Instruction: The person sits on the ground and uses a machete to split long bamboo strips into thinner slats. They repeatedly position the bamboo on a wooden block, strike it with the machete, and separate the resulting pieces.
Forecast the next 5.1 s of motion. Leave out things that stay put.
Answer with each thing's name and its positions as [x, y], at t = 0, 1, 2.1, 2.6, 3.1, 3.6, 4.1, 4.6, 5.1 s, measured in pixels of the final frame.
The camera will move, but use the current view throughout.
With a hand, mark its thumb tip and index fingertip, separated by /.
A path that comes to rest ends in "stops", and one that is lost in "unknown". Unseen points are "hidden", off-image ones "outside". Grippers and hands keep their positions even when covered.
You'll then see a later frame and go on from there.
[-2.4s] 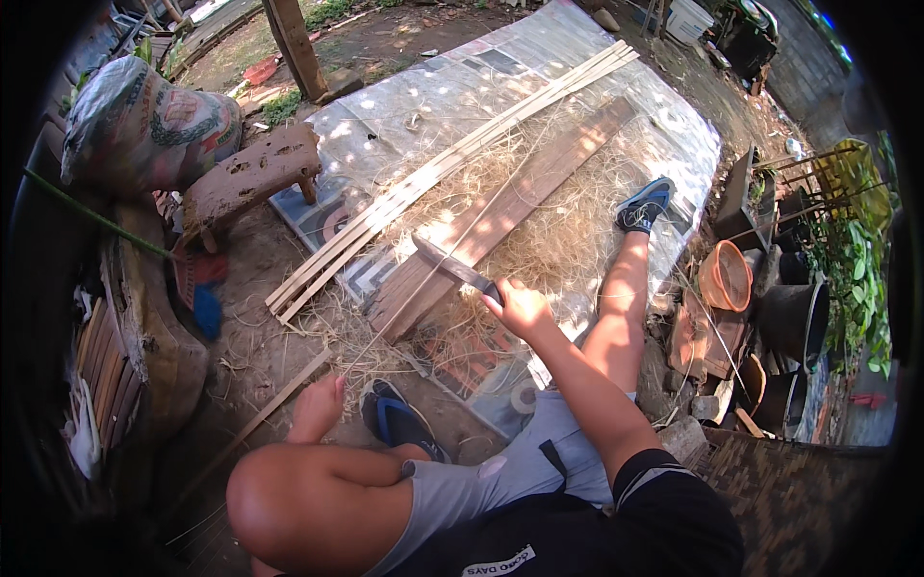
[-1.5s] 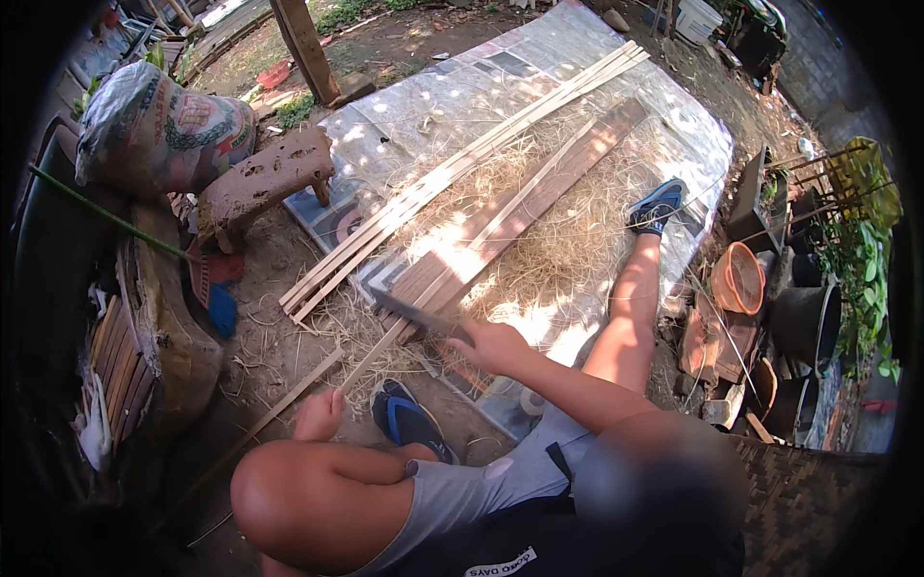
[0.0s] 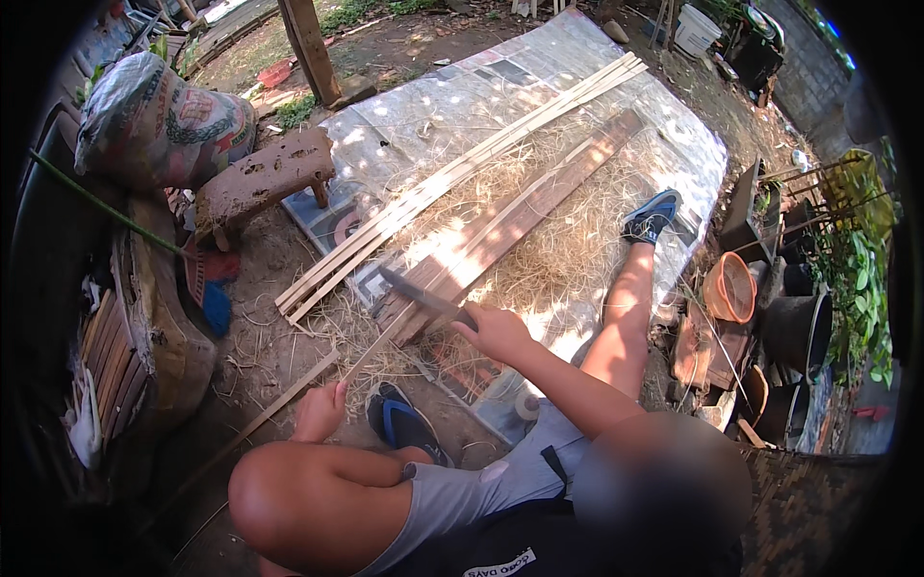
machete: [429, 299] [452, 302] [429, 316] [437, 313] [501, 269] [413, 363] [411, 338] [478, 273] [483, 271]
thin bamboo strip: [404, 317] [400, 323] [385, 343] [387, 349] [375, 351] [379, 351] [370, 348] [374, 352] [344, 370]
left hand: [344, 385]/[338, 397] [344, 383]/[335, 390] [326, 394]/[324, 421] [316, 408]/[313, 433] [291, 423]/[297, 442] [354, 387]/[344, 394] [346, 380]/[338, 391] [322, 400]/[317, 424] [293, 419]/[293, 440]
right hand: [455, 330]/[471, 318] [487, 324]/[500, 313] [449, 357]/[463, 339] [472, 335]/[486, 324] [501, 313]/[516, 300] [463, 357]/[475, 337] [461, 339]/[478, 329] [487, 313]/[502, 309] [516, 288]/[532, 285]

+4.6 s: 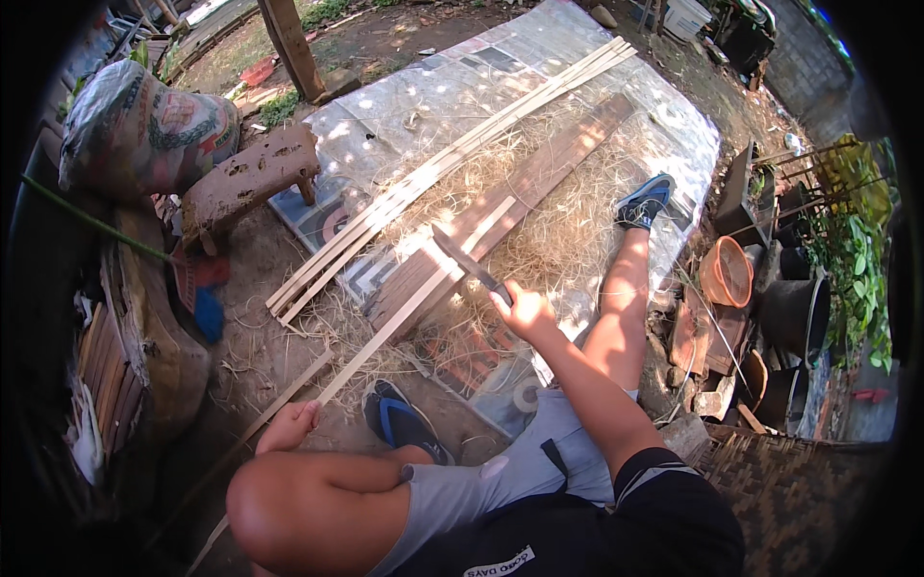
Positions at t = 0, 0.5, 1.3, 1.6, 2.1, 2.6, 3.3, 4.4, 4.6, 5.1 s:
machete: [471, 265] [475, 262] [437, 290] [455, 285] [415, 321] [431, 307] [508, 258] [522, 258] stops
thin bamboo strip: [368, 349] [340, 370] [369, 340] [369, 349] [367, 356] [369, 346] [345, 361] [263, 420] stops
left hand: [318, 401]/[315, 426] [291, 421]/[291, 442] [364, 350]/[351, 356] [360, 360]/[349, 368] [357, 368]/[355, 381] [345, 366]/[340, 391] [328, 370]/[326, 391] [258, 368]/[254, 370] [289, 308]/[285, 307] [290, 291]/[290, 293]
right hand: [481, 306]/[496, 301] [510, 279]/[526, 275] [456, 331]/[469, 311] [474, 323]/[486, 307] [464, 324]/[480, 313] [458, 345]/[468, 323] [521, 291]/[532, 286] [527, 294]/[536, 286] [530, 296]/[539, 289] [523, 297]/[533, 287]

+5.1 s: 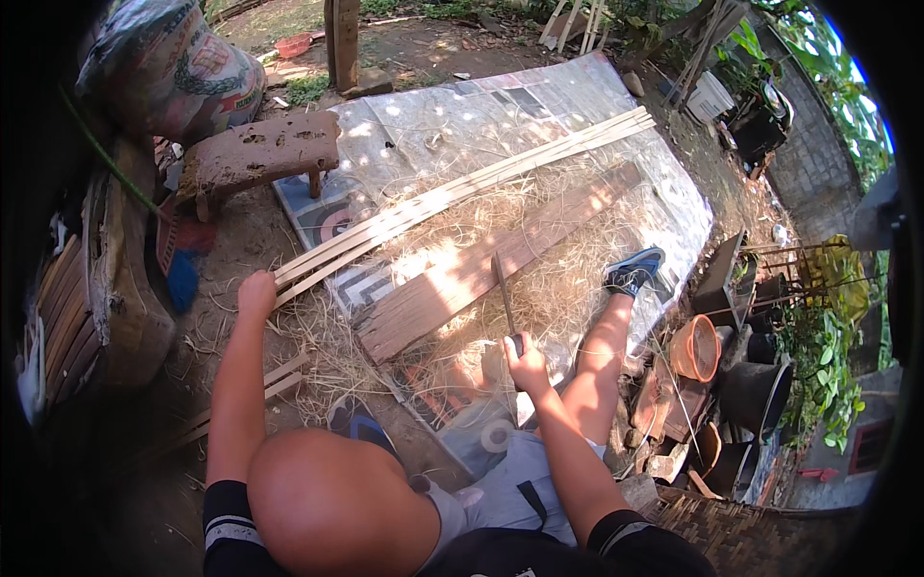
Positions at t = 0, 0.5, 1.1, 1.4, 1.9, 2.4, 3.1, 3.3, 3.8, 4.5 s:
machete: [508, 303] [504, 309] [496, 306] [501, 302] [444, 320] [417, 316] [416, 331] [371, 387] [425, 313] [433, 311]
thin bamboo strip: hidden [467, 183] [454, 135] [532, 107] [502, 260] [512, 248] [500, 259] [506, 254] stops
left hand: [271, 282]/[270, 285] [275, 287]/[269, 279] [246, 206]/[223, 198] [321, 191]/[302, 210] [389, 319]/[371, 310] [489, 262]/[480, 250] [505, 254]/[500, 268] [501, 254]/[499, 268] [514, 269]/[500, 264] [513, 267]/[493, 263]
right hand: [506, 341]/[516, 333] [501, 346]/[511, 340] [490, 345]/[507, 338] [491, 343]/[507, 333] [440, 366]/[446, 348] [424, 405]/[423, 378] [436, 400]/[430, 390] [423, 409]/[417, 401] [434, 398]/[424, 387] [417, 396]/[415, 375]

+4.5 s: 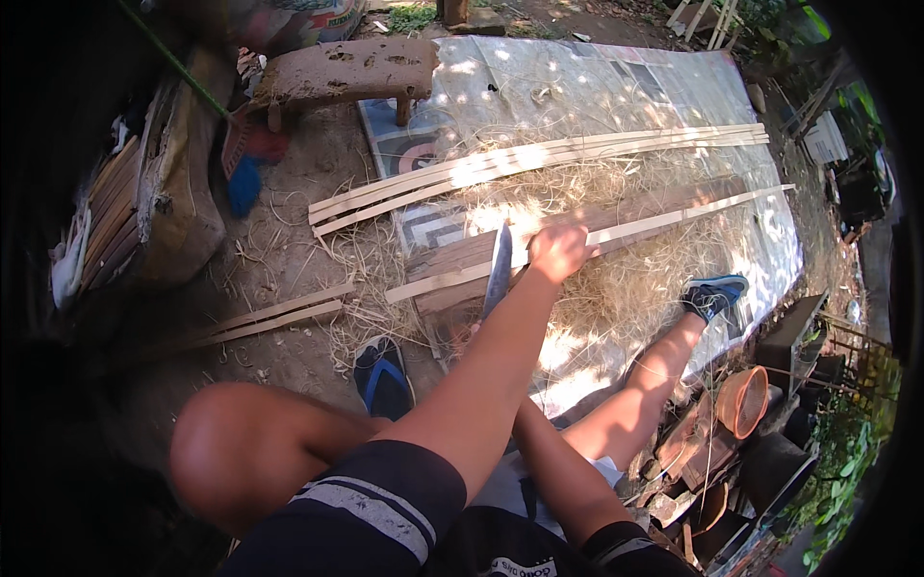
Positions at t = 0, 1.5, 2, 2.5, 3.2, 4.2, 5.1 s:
machete: [500, 271] [508, 276] [383, 349] [499, 280] [506, 266] [510, 267] [556, 289]
left hand: [597, 249]/[578, 238] [601, 251]/[586, 254] [599, 244]/[582, 249] [600, 243]/[582, 250] [600, 242]/[588, 245] [601, 242]/[574, 241] [469, 242]/[442, 222]
right hand: [456, 356]/[462, 332] [477, 377]/[483, 355] [431, 377]/[435, 361] [455, 356]/[461, 338] [478, 353]/[483, 337] [440, 370]/[447, 342] [573, 340]/[591, 324]

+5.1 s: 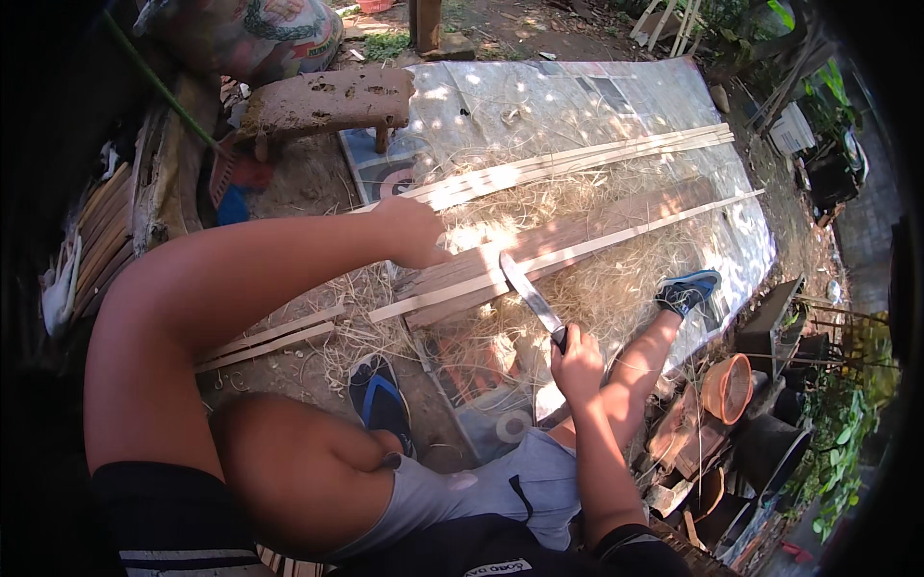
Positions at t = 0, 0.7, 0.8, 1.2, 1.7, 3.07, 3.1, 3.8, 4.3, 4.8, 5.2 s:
machete: [533, 299] [589, 267] [557, 270] [597, 274] [559, 268] [406, 325] [425, 311] [523, 269] [448, 298] [412, 346] [410, 329]
thin bamboo strip: [570, 252] [560, 254] [551, 257] [530, 261] [540, 260] [518, 266] [515, 261] [504, 269] [508, 263] [492, 284] [494, 272]
left hand: [449, 262]/[422, 245] [351, 332]/[343, 332] [355, 330]/[344, 325] [346, 341]/[335, 345] [357, 349]/[344, 358] [335, 347]/[327, 361] [329, 351]/[322, 365] [268, 379]/[273, 394] [330, 355]/[327, 366] [356, 353]/[340, 350] [358, 338]/[347, 348]
right hand: [553, 345]/[569, 328] [569, 303]/[582, 310] [555, 313]/[567, 320] [574, 307]/[585, 316] [551, 307]/[566, 314] [430, 368]/[450, 354] [446, 356]/[465, 344] [516, 312]/[531, 310] [487, 324]/[503, 317] [465, 368]/[484, 354] [466, 347]/[484, 338]

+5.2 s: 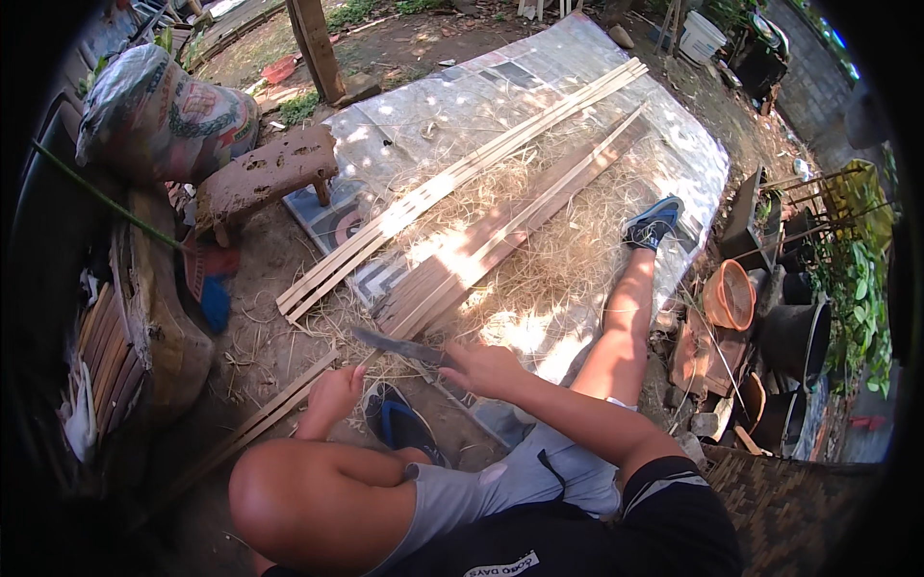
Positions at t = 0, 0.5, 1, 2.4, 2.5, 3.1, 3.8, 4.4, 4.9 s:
machete: [401, 348] [449, 303] [546, 239] [519, 247] [523, 248] [420, 329] [443, 299] [515, 254] [448, 296]
thin bamboo strip: [459, 271] [452, 276] [451, 278] [441, 288] [447, 287] [449, 289] [435, 293] [427, 301] [431, 302]
left hand: [359, 371]/[353, 384] [334, 390]/[334, 413] [325, 405]/[318, 415] [309, 413]/[308, 433] [311, 410]/[309, 430] [357, 379]/[344, 381] [329, 396]/[327, 409] [297, 420]/[304, 441] [332, 401]/[329, 403]
right hand: [456, 346]/[472, 334] [480, 328]/[496, 321] [543, 272]/[557, 275] [503, 310]/[518, 297] [533, 278]/[549, 273] [450, 360]/[463, 339] [470, 328]/[483, 317] [520, 286]/[536, 285] [474, 330]/[486, 319]

